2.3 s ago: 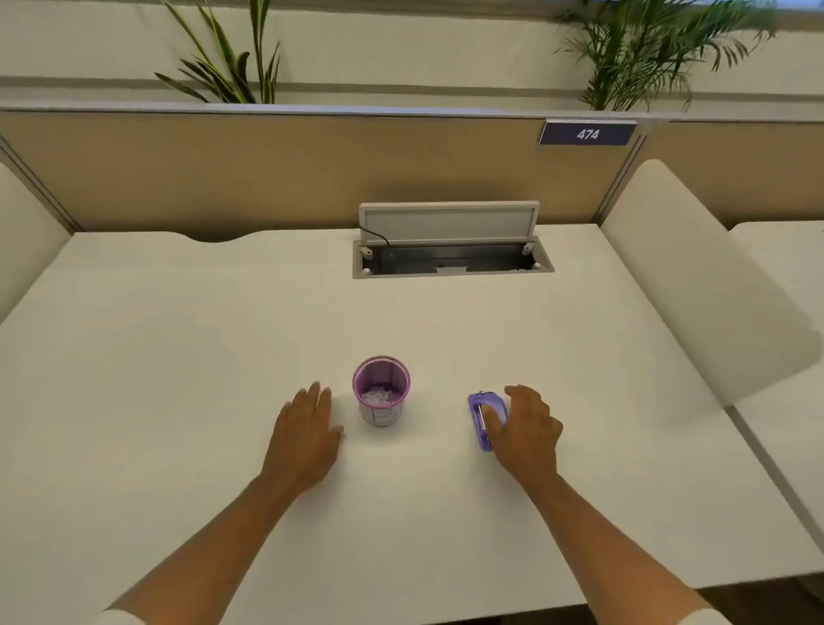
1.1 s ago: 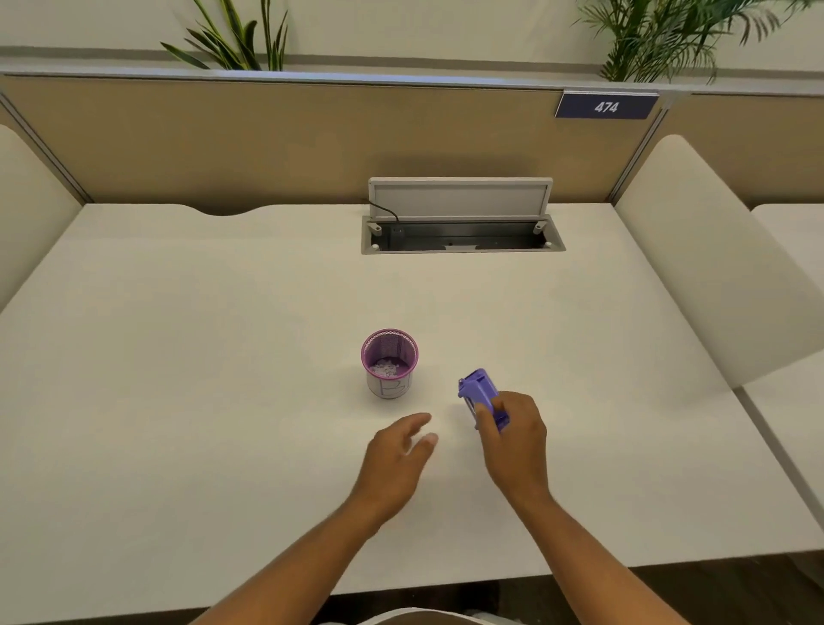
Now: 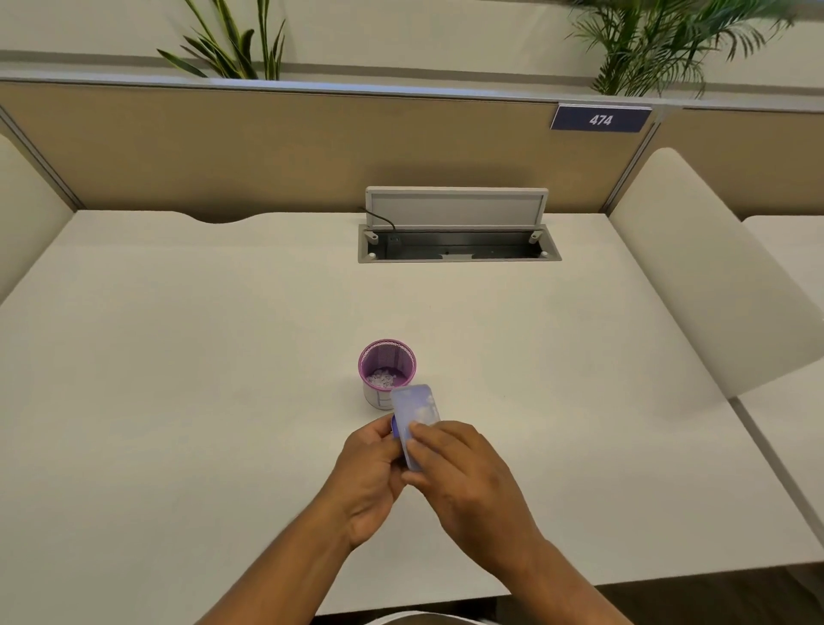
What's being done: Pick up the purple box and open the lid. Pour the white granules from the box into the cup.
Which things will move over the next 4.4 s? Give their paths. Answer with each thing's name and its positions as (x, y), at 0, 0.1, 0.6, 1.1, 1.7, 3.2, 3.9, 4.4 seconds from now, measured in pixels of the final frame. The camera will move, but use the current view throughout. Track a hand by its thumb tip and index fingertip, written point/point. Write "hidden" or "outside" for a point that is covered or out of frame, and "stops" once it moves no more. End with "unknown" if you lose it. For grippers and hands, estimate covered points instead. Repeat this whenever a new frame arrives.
purple box (hole punch): (412, 429) (410, 426) (406, 422) (401, 427) (407, 424) (368, 333) (367, 310) (373, 325)
translucent plastic lid: (416, 415) (414, 412) (409, 410) (410, 395) (468, 391) (466, 425) stops
left hand: (409, 433)/(426, 421) (408, 428)/(424, 416) (401, 419)/(425, 418) (392, 415)/(411, 408) (397, 423)/(420, 407) (356, 343)/(376, 328) (350, 305)/(365, 299) (365, 318)/(373, 309)
right hand: (410, 469)/(414, 439) (410, 466)/(412, 437) (408, 457)/(410, 437) (422, 436)/(428, 416) (496, 408)/(499, 411) (452, 366)/(445, 359) (423, 307)/(415, 297) (417, 324)/(408, 313)

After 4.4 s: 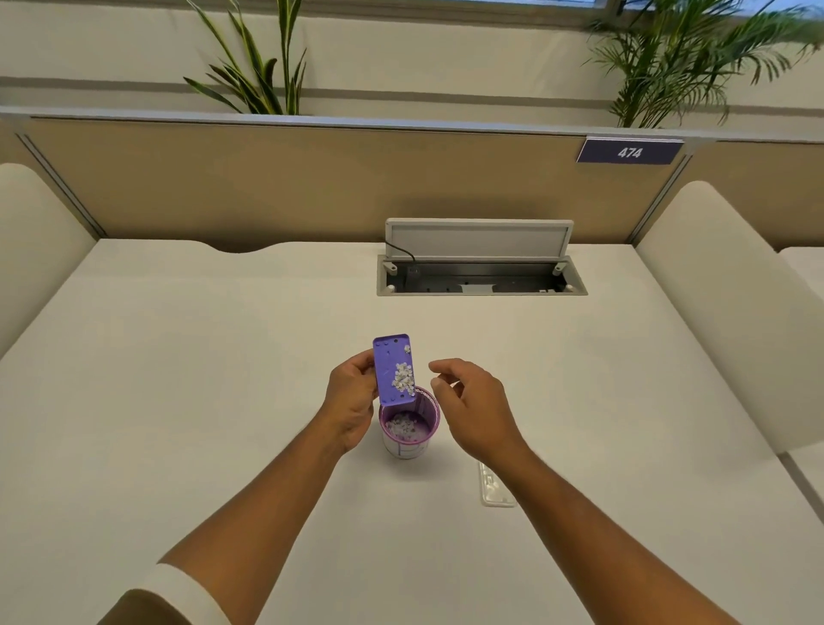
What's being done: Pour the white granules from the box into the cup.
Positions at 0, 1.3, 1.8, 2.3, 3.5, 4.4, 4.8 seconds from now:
purple box (hole punch): (395, 370) (410, 390) (409, 389) (411, 389) (414, 388) (391, 364) (378, 342)
left hand: (387, 363)/(394, 353) (404, 373)/(409, 363) (404, 371)/(409, 361) (402, 367)/(411, 357) (404, 368)/(414, 360) (385, 359)/(383, 345) (364, 344)/(377, 331)
right hand: (444, 376)/(434, 363) (424, 420)/(421, 394) (423, 410)/(420, 395) (422, 409)/(418, 404) (419, 411)/(419, 406) (438, 410)/(431, 410) (473, 421)/(476, 404)

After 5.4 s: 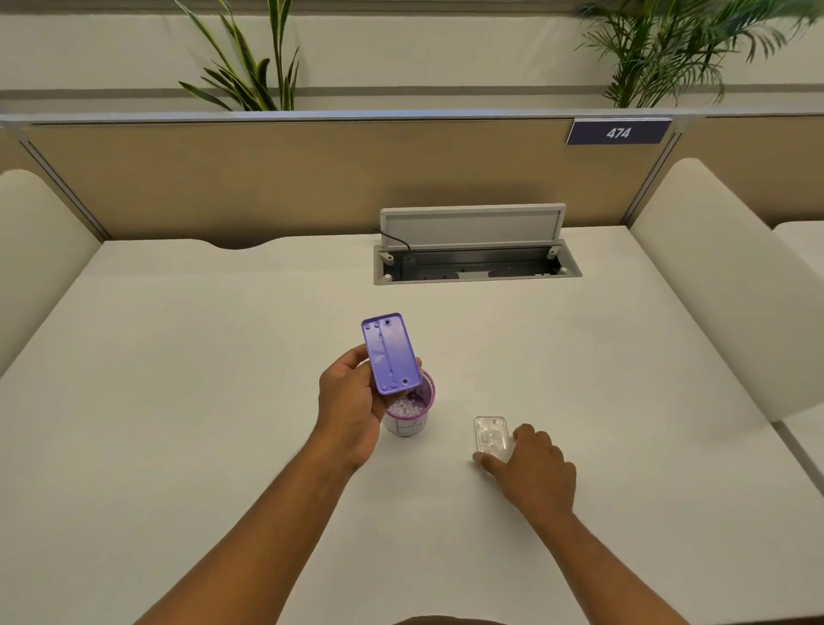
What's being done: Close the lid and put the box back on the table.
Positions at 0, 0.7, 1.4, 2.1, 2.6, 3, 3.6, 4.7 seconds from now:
purple box (hole punch): (391, 354) (406, 433) (429, 449) (429, 452) (423, 440) (427, 430) (425, 423) (426, 438)
translucent plastic lid: (493, 439) (506, 426) (453, 416) (430, 436) (423, 436) (426, 425) (425, 420) (425, 435)
left hand: (377, 363)/(391, 346) (395, 441)/(405, 416) (408, 447)/(427, 428) (413, 439)/(425, 426) (406, 428)/(423, 412) (399, 407)/(428, 404) (407, 404)/(426, 402) (408, 412)/(426, 403)
right hand: (475, 452)/(517, 443) (510, 447)/(512, 456) (476, 440)/(468, 406) (456, 464)/(436, 429) (439, 471)/(425, 433) (437, 467)/(414, 440) (444, 458)/(451, 440) (423, 467)/(434, 405)

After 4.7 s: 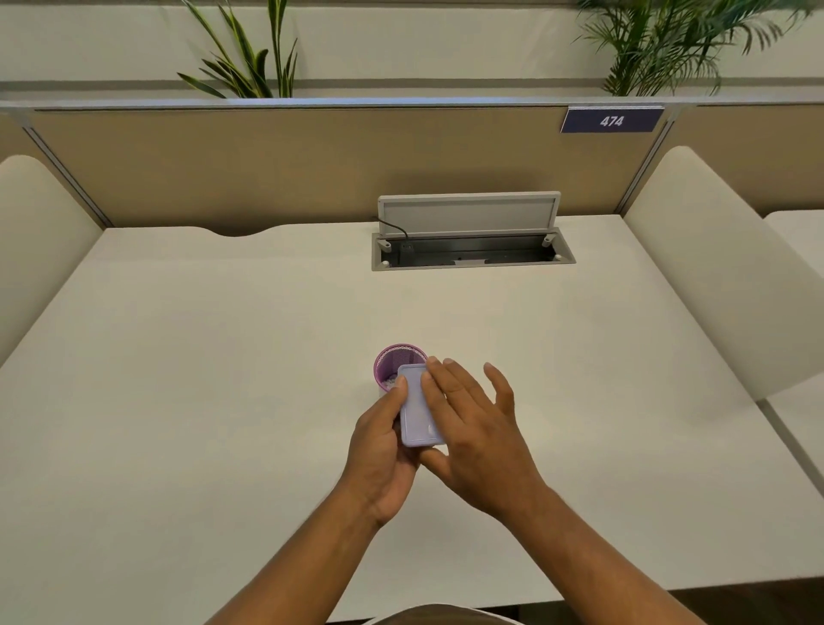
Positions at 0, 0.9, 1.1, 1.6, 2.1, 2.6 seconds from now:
purple box (hole punch): (421, 407) (471, 314) (479, 297) (494, 328) (501, 357) (502, 358)
left hand: (403, 382)/(421, 376) (413, 302)/(443, 303) (428, 271)/(448, 276) (354, 321)/(353, 309) (357, 374)/(348, 347) (358, 374)/(349, 348)
right hand: (417, 434)/(428, 376) (474, 339)/(483, 320) (489, 311)/(493, 302) (504, 337)/(508, 336) (511, 368)/(515, 368) (516, 367)/(513, 376)

